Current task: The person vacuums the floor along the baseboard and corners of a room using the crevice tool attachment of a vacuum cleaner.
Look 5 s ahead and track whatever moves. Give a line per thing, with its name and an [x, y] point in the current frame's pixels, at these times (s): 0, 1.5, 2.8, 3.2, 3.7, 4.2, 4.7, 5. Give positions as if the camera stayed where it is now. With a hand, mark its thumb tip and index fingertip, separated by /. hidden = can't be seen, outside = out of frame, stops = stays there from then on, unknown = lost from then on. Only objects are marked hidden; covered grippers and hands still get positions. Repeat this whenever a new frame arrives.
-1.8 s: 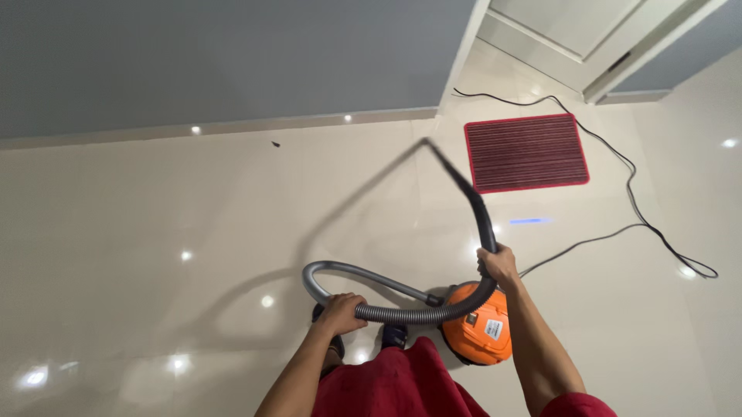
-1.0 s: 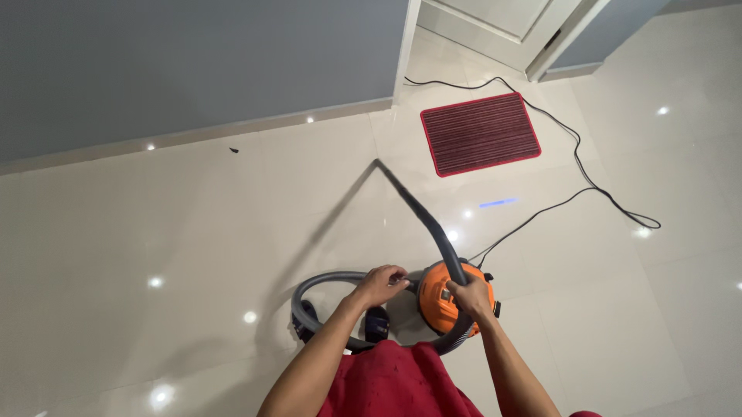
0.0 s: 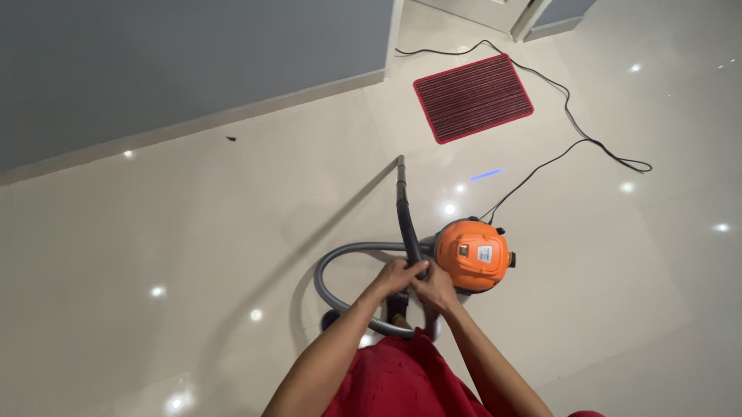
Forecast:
black vacuum wand with crevice tool: [403, 212] [291, 190] [342, 191] [339, 198] [266, 212] [285, 196] [332, 171] [357, 146]
gray ribbed vacuum hose: [329, 299] [409, 244] [492, 195] [468, 198] [429, 205] [430, 216] [478, 235] [508, 229]
left hand: [425, 264]/[416, 276] [309, 231]/[308, 235] [356, 244]/[356, 247] [335, 248]/[336, 252] [275, 268]/[277, 271] [281, 242]/[283, 247] [329, 215]/[330, 219] [356, 191]/[356, 194]
right hand: [410, 277]/[424, 259] [411, 215]/[406, 225] [520, 166]/[512, 166] [480, 171]/[474, 174] [444, 184]/[441, 187] [452, 190]/[444, 194] [502, 213]/[486, 216] [531, 214]/[518, 215]

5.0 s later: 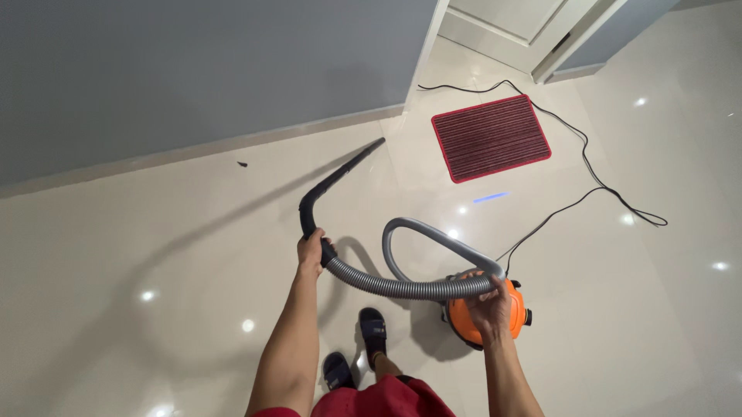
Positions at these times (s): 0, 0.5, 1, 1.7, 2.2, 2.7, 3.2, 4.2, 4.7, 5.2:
black vacuum wand with crevice tool: [326, 184] [318, 180] [261, 212] [319, 212] [255, 226] [283, 240] [214, 248] [236, 267] [209, 278] [141, 288]
gray ribbed vacuum hose: [471, 286] [482, 266] [436, 253] [467, 276] [436, 271] [411, 276] [387, 276] [368, 277] [336, 266] [318, 251]
left hand: [322, 231]/[322, 234] [324, 222]/[324, 226] [274, 263]/[274, 266] [322, 258]/[325, 262] [275, 283]/[275, 285] [271, 290]/[274, 294] [226, 304]/[229, 307] [228, 324]/[232, 326] [199, 336]/[204, 340] [166, 339]/[171, 340]
right hand: [494, 275]/[481, 273] [506, 258]/[495, 253] [451, 239]/[445, 240] [482, 255]/[476, 256] [446, 255]/[443, 257] [423, 257]/[419, 259] [395, 263]/[391, 264] [374, 255]/[369, 259] [342, 244]/[339, 246] [326, 233]/[324, 238]

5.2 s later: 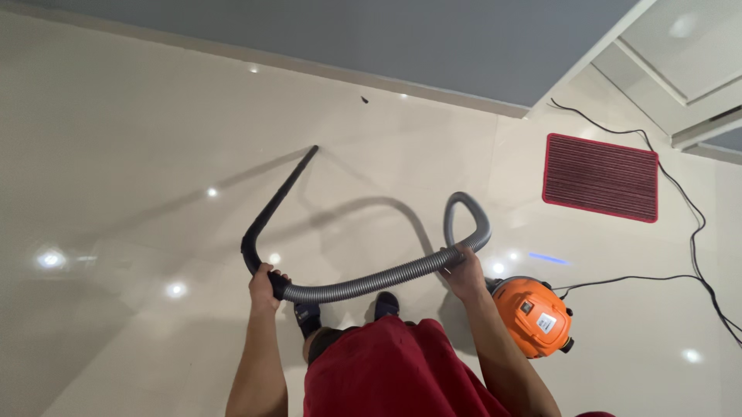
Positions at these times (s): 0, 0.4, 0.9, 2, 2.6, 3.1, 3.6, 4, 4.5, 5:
black vacuum wand with crevice tool: [269, 210] [294, 206] [206, 182] [212, 158] [259, 169] [239, 161] [246, 155] [247, 154] [281, 158] [207, 136]
gray ribbed vacuum hose: [441, 258] [412, 250] [382, 238] [367, 251] [384, 251] [382, 245] [392, 250] [391, 249] [409, 254] [390, 236]
left hand: [270, 265]/[273, 268] [271, 251]/[271, 255] [212, 236]/[215, 239] [214, 212]/[215, 214] [244, 216]/[245, 222] [235, 215]/[236, 218] [246, 208]/[246, 211] [247, 206]/[248, 212] [270, 204]/[271, 210] [223, 187]/[223, 190]
right hand: [459, 246]/[451, 249] [430, 227]/[425, 228] [397, 225]/[394, 228] [386, 240]/[384, 242] [405, 237]/[400, 239] [400, 233]/[396, 236] [413, 240]/[407, 240] [411, 237]/[404, 238] [432, 242]/[420, 242] [400, 228]/[394, 234]

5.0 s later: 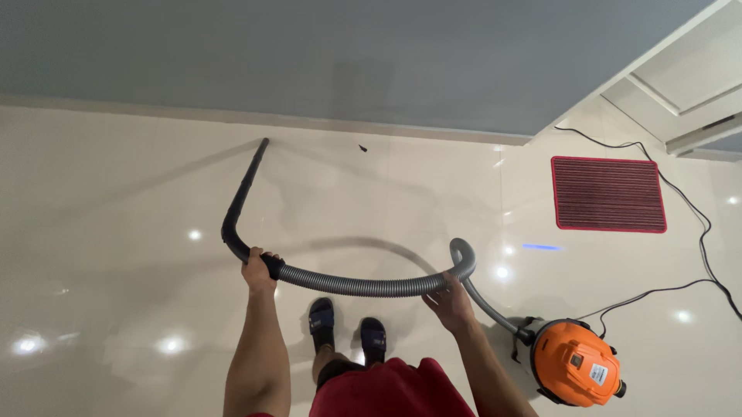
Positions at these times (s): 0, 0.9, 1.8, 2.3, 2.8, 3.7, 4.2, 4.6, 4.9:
black vacuum wand with crevice tool: [239, 200] [313, 204] [345, 191] [284, 201] [229, 202] [100, 183] [99, 178] [154, 181] [197, 181]
gray ribbed vacuum hose: [435, 283] [463, 322] [460, 339] [419, 308] [380, 286] [320, 263] [320, 250] [346, 244] [368, 248]
left hand: [260, 249]/[260, 251] [325, 263]/[325, 266] [332, 236]/[332, 240] [269, 248]/[271, 251] [218, 250]/[220, 254] [126, 229]/[131, 230] [134, 220]/[138, 222] [183, 231]/[184, 233] [218, 235]/[220, 238]
right hand: [446, 274]/[439, 280] [493, 303]/[479, 304] [488, 335]/[466, 326] [441, 300]/[427, 301] [396, 277]/[387, 280] [332, 260]/[320, 265] [333, 246]/[321, 250] [369, 237]/[355, 241] [397, 237]/[379, 237]

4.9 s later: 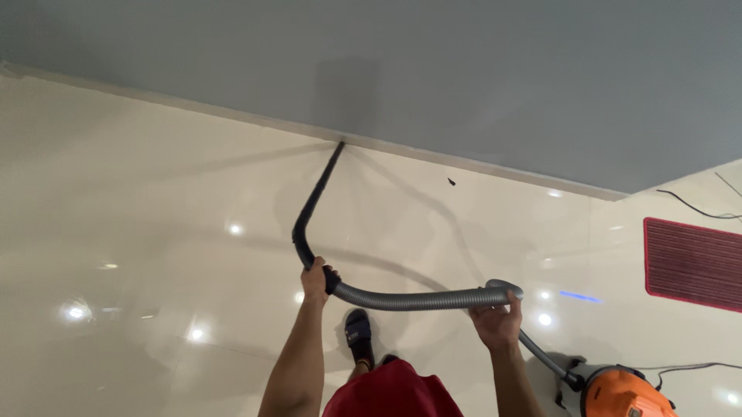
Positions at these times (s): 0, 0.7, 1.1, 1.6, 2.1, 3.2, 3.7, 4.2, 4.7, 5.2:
black vacuum wand with crevice tool: [311, 204] [326, 214] [254, 199] [193, 187] [229, 193] [249, 221] [223, 221] [224, 241] [228, 249] [222, 259]
gray ribbed vacuum hose: [478, 298] [472, 317] [423, 306] [406, 290] [408, 303] [410, 306] [409, 314] [404, 322] [410, 333] [407, 336]
orange canister vacuum cleaner: [625, 397] [625, 397] [625, 397] [625, 397] [625, 397] [625, 397] [625, 397] [625, 397] [582, 412] outside
left hand: [323, 259]/[323, 262] [322, 263]/[323, 267] [256, 248]/[257, 251] [211, 231]/[213, 233] [230, 246]/[231, 250] [229, 271]/[231, 277] [217, 273]/[220, 276] [213, 293]/[215, 298] [216, 300]/[218, 304] [209, 316]/[211, 319]
right hand: [512, 291]/[491, 288] [502, 312]/[477, 308] [440, 300]/[423, 301] [442, 285]/[432, 285] [440, 287]/[438, 289] [439, 291]/[435, 293] [435, 299]/[431, 299] [430, 307]/[423, 306] [436, 318]/[433, 318] [431, 321]/[428, 320]

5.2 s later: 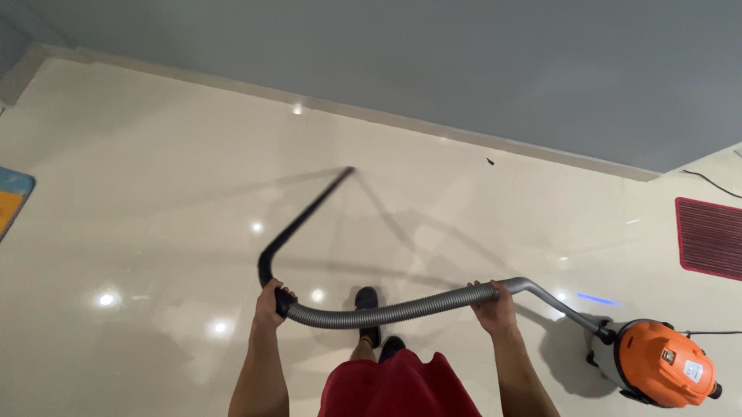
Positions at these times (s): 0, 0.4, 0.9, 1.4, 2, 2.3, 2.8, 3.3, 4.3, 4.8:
black vacuum wand with crevice tool: [291, 228] [299, 243] [249, 242] [328, 265] [246, 248] [258, 248] [252, 243] [186, 233] [163, 208] [128, 187]
gray ribbed vacuum hose: [471, 294] [461, 303] [460, 310] [465, 340] [446, 333] [441, 331] [416, 311] [370, 272] [322, 206] [303, 186]
orange canister vacuum cleaner: [659, 363] [656, 361] [650, 359] [634, 363] [634, 363] [634, 363] [634, 363] [535, 303] [457, 232] [430, 214]
left hand: [281, 280]/[282, 284] [276, 292]/[277, 295] [259, 294]/[261, 296] [293, 308]/[292, 312] [245, 302]/[249, 305] [247, 304]/[251, 308] [227, 290]/[229, 295] [181, 285]/[185, 289] [155, 258]/[159, 262] [127, 231]/[133, 236]
right hand: [493, 280]/[488, 282] [482, 285]/[478, 286] [483, 296]/[475, 297] [492, 323]/[487, 323] [473, 324]/[468, 322] [467, 319]/[461, 318] [441, 299]/[438, 300] [396, 258]/[392, 260] [346, 191]/[338, 199] [327, 173]/[321, 181]

